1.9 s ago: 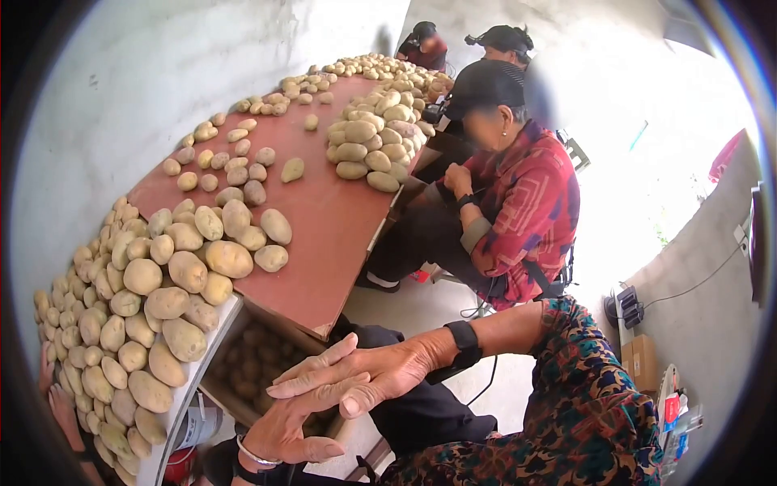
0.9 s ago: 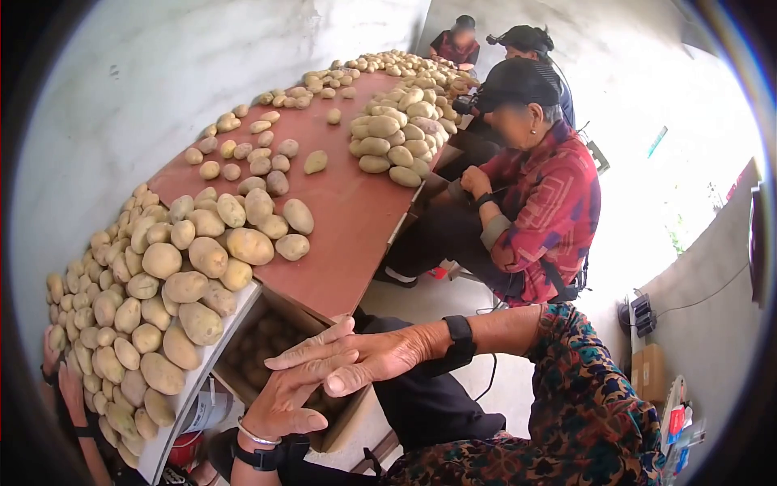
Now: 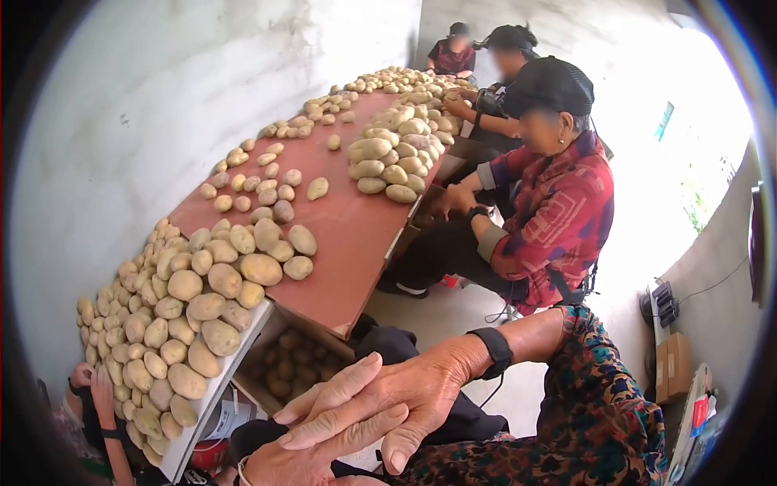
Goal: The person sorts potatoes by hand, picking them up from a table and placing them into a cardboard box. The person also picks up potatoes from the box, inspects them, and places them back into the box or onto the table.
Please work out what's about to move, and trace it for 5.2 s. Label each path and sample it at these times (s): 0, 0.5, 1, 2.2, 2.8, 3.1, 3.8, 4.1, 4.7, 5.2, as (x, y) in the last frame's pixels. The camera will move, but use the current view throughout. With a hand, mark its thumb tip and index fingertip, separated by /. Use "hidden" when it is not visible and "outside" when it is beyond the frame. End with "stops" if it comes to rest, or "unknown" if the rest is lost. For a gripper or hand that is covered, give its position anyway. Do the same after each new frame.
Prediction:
long brownish potato: (205, 306) (205, 306) (205, 306) (205, 306) (205, 306) (205, 306) (205, 306) (206, 302) (205, 315) (219, 327)
tan oval potato: (225, 279) (225, 279) (225, 279) (225, 279) (225, 279) (225, 279) hidden hidden hidden (234, 304)
right hand: (400, 473)/(293, 443) (413, 483)/(309, 462) (411, 470)/(305, 433) (384, 466)/(303, 446) (320, 291)/(320, 281) (225, 304)/(226, 286) (210, 316)/(214, 291) (214, 316)/(220, 289) (218, 335)/(218, 302) (237, 328)/(221, 283)

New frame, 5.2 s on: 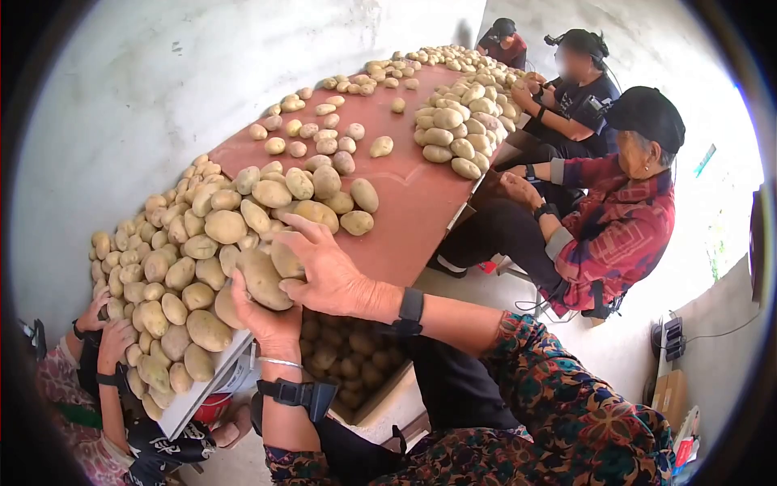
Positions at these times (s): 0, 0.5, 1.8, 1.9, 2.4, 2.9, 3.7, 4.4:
long brownish potato: (262, 279) (312, 297) (325, 306) (318, 305) (305, 300) (290, 303) (316, 309) (355, 336)
tan oval potato: (288, 256) (352, 283) hidden hidden hidden hidden hidden hidden
pale oval potato: (226, 226) (226, 226) (226, 226) (226, 226) (226, 226) (218, 228) (335, 262) (390, 287)
left hand: (229, 273)/(257, 246) (292, 268)/(316, 268) (301, 279)/(323, 285) (291, 280)/(315, 284) (270, 284)/(292, 278) (252, 292)/(271, 285) (300, 280)/(318, 281) (362, 339)/(349, 327)
right hand: (289, 285)/(280, 232) (347, 289)/(341, 266) (358, 317)/(352, 295) (354, 295)/(352, 284) (293, 228)/(297, 219) (231, 240)/(229, 213) (346, 268)/(324, 256) (402, 296)/(383, 283)

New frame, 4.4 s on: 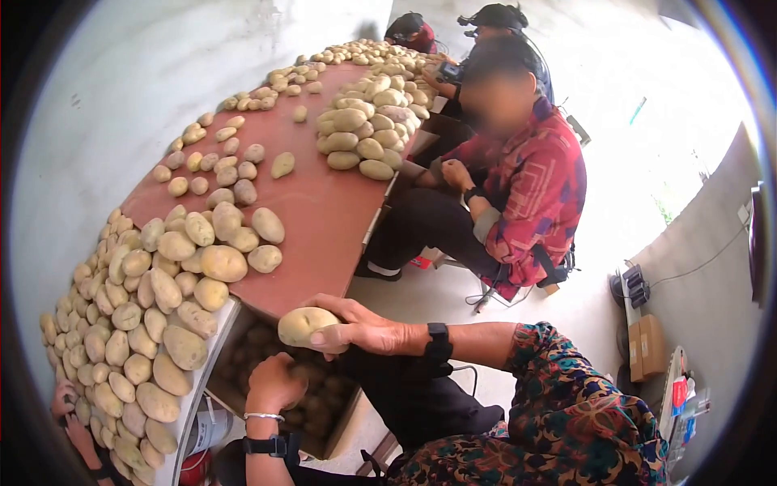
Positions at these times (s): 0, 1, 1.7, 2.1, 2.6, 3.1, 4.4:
pale oval potato: (307, 326) (406, 268) (358, 246) (405, 234) (271, 361) hidden hidden
large yellow potato: (223, 262) (223, 262) (223, 262) (223, 262) (223, 262) (223, 262) (266, 326)
left hand: (304, 377)/(289, 366) (298, 363)/(282, 352) (283, 357)/(269, 345) (281, 359)/(266, 348) (242, 373)/(238, 363) (245, 379)/(237, 366) (276, 333)/(233, 291)
right hand: (317, 338)/(299, 322) (410, 259)/(400, 263) (359, 256)/(359, 242) (409, 222)/(395, 230) (285, 364)/(258, 343) (239, 260)/(240, 247) (240, 306)/(253, 285)

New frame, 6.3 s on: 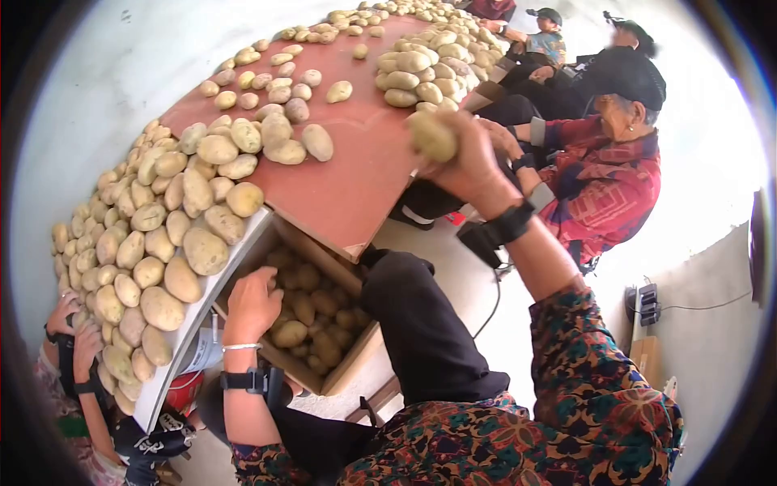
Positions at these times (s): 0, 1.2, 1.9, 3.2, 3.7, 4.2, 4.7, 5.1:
pale oval potato: (431, 136) (305, 215) (302, 225) hidden hidden hidden (323, 214) (327, 202)
oblong beige potato: (197, 190) (197, 190) (189, 181) (305, 241) (310, 245) (302, 217) (271, 257) (310, 300)
left hand: (276, 293)/(275, 274) (230, 252)/(233, 245) (209, 185)/(182, 191) (310, 267)/(314, 216) (318, 269)/(322, 216) (314, 244)/(313, 189) (293, 275)/(280, 232) (304, 317)/(278, 300)
right hand: (435, 114)/(411, 119) (291, 193)/(278, 216) (287, 194)/(274, 207) (306, 223)/(288, 206) (302, 227)/(293, 205) (306, 222)/(291, 210) (311, 200)/(302, 197) (317, 168)/(307, 184)

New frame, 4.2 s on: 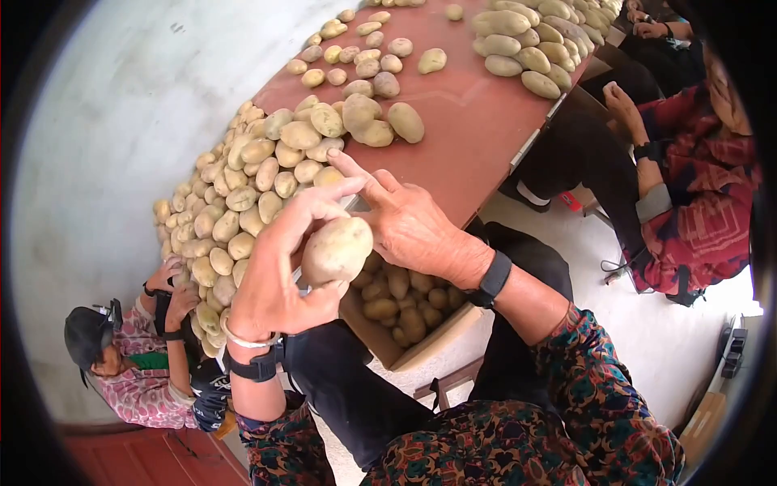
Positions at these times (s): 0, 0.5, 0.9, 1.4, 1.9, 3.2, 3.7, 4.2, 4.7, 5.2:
pale oval potato: hidden (389, 221) (394, 209) (384, 216) (380, 214) (396, 185) (377, 212) (386, 197) (398, 180) (377, 202)
oblong beige potato: (336, 252) (320, 275) (385, 293) hidden hidden hidden hidden hidden hidden hidden
tan oval potato: (299, 135) (299, 135) (299, 135) (299, 135) (301, 133) (388, 291) hidden hidden hidden hidden
pale spotted potato: (325, 119) (325, 119) (325, 119) (325, 119) (325, 119) (325, 119) (325, 119) (312, 118) (343, 267) hidden
left hand: (343, 283)/(347, 221) (332, 299)/(333, 248) (374, 309)/(355, 287) (325, 261)/(319, 249) (289, 145)/(297, 124) (378, 282)/(378, 275) (317, 201)/(314, 186) (318, 140)/(308, 121) (332, 253)/(332, 249) (311, 258)/(312, 249)
right hand: (369, 230)/(353, 218) (377, 207)/(368, 202) (381, 173)/(372, 188) (383, 185)/(371, 199) (380, 183)/(368, 195) (404, 157)/(386, 166) (383, 182)/(370, 193) (392, 166)/(375, 180) (407, 152)/(391, 157) (372, 182)/(368, 179)

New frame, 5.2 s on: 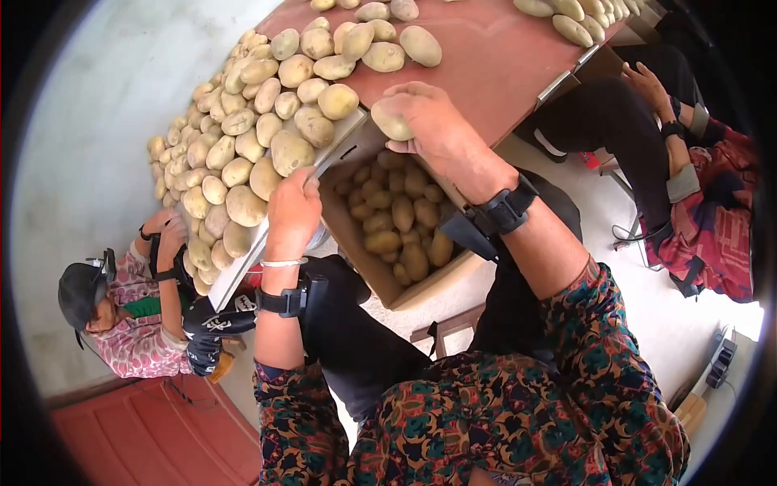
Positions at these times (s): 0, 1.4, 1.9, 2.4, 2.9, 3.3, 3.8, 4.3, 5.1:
pale oval potato: (392, 118) (350, 67) (356, 198) hidden hidden hidden hidden hidden hidden
oblong tan potato: (259, 70) (259, 70) (259, 70) (259, 70) (257, 70) (256, 71) (349, 113) (375, 147) (396, 130)
greenish pale potato: hidden hidden hidden hidden hidden hidden (243, 58) (243, 58) (260, 62)
left hand: (313, 181)/(313, 172) (329, 54)/(344, 58) (349, 200)/(350, 185) (340, 138)/(339, 130) (250, 71)/(235, 66) (256, 72)/(242, 70) (301, 126)/(324, 123) (291, 114)/(292, 113) (256, 66)/(263, 63)
right hand: (388, 94)/(384, 93) (386, 99)/(387, 97) (418, 66)/(413, 65) (410, 71)/(403, 72) (401, 73)/(389, 82) (394, 81)/(379, 88) (337, 112)/(360, 94) (375, 92)/(374, 113) (408, 66)/(384, 98)

